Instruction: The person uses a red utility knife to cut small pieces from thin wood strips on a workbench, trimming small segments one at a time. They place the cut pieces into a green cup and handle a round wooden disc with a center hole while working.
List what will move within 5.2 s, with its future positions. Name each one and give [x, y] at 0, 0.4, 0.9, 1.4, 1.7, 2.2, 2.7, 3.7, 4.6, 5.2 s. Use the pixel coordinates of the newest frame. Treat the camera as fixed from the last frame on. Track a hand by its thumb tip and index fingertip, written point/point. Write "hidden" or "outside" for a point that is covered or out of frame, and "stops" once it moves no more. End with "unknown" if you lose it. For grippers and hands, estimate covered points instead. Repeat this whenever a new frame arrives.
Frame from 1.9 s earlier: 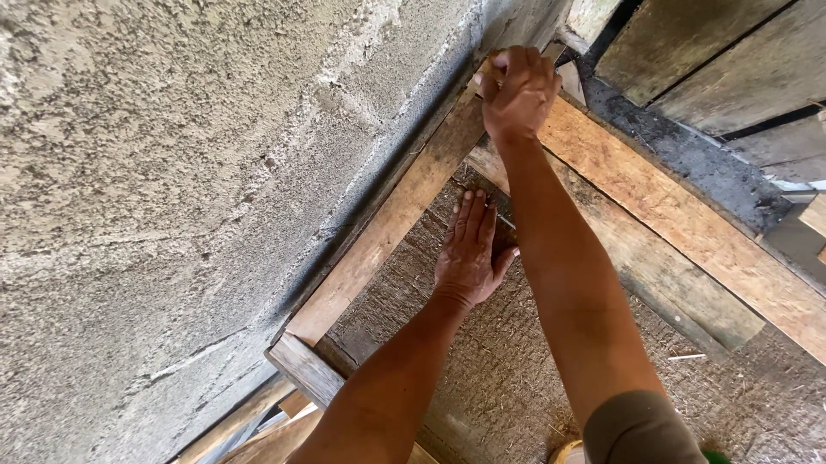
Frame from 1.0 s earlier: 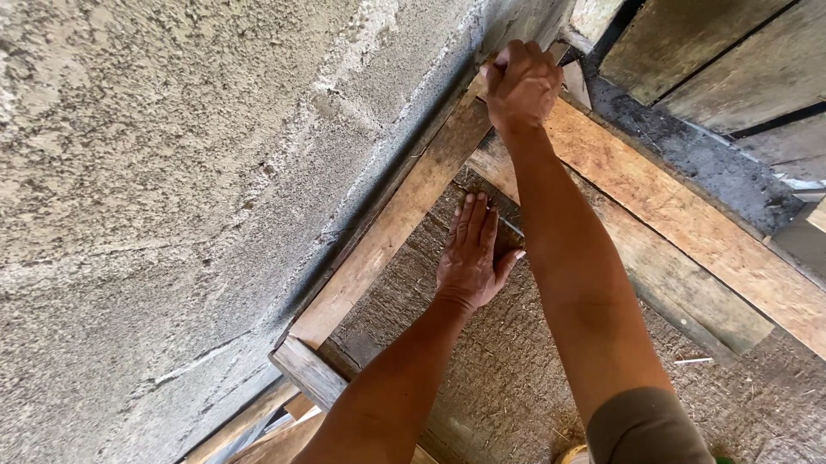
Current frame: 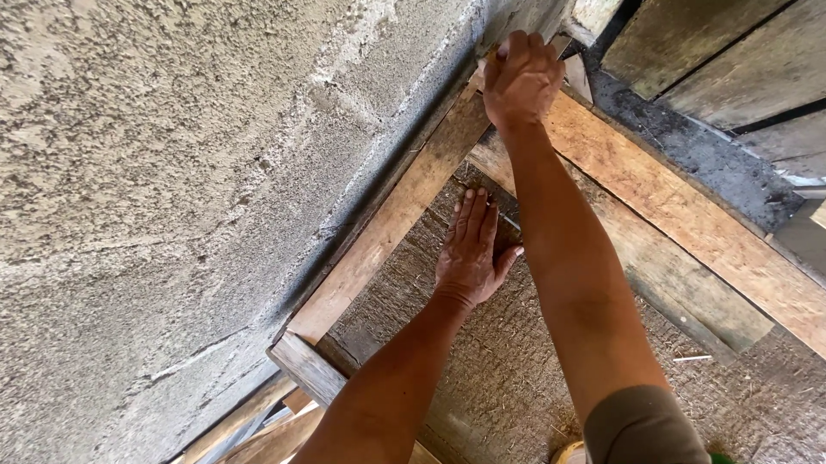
left hand: [521, 246]/[489, 199] [518, 249]/[492, 202] [496, 268]/[496, 214] [477, 361]/[476, 336] outside [347, 463]/[350, 441] outside outside outside outside
right hand: [494, 57]/[511, 40] [469, 103]/[512, 58] [494, 309]/[504, 296] outside outside outside outside outside outside outside

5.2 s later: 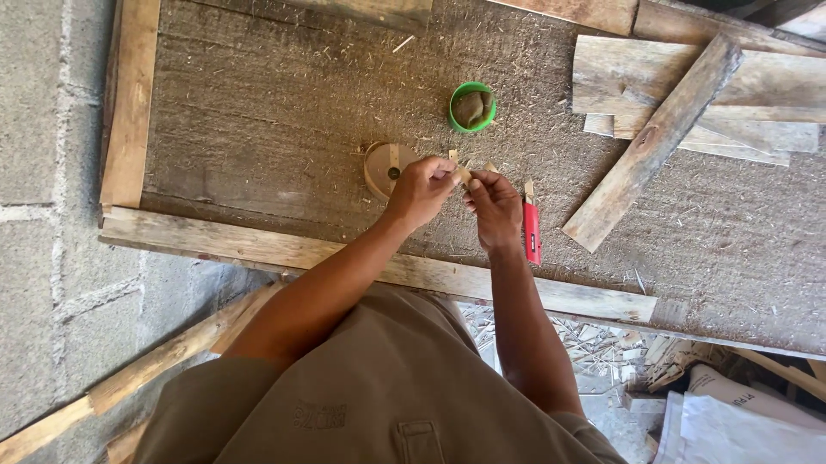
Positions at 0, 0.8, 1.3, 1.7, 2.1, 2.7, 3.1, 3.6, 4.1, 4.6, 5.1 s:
small strip of brown paper tape: [465, 174] [466, 111] [463, 106] [464, 106] [476, 103] [474, 114] [470, 112] [463, 110] [450, 105] [405, 90] [273, 52]
left hand: [460, 174]/[453, 168] [461, 111]/[459, 110] [468, 108]/[440, 111] [464, 106]/[434, 116] [443, 91]/[419, 93] [471, 111]/[451, 82] [459, 107]/[449, 82] [458, 103]/[450, 74] [443, 101]/[423, 81] [396, 92]/[389, 75] [270, 62]/[261, 50]
right hand: [473, 183]/[470, 175] [480, 113]/[478, 114] [481, 109]/[495, 99] [476, 109]/[494, 100] [490, 108]/[507, 96] [488, 111]/[499, 97] [494, 112]/[501, 97] [478, 151]/[467, 107] [478, 148]/[465, 96] [412, 93]/[414, 88] [282, 46]/[285, 49]

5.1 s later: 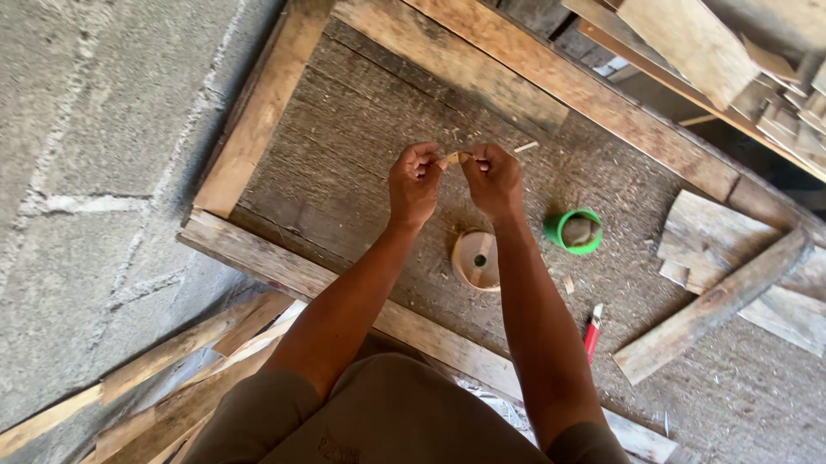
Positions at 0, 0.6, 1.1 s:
small strip of brown paper tape: [453, 157] [396, 11] outside
left hand: [444, 162]/[438, 146] [406, 148]/[360, 109] [406, 141]/[361, 111]
right hand: [465, 156]/[465, 158] [404, 1]/[408, 2] outside

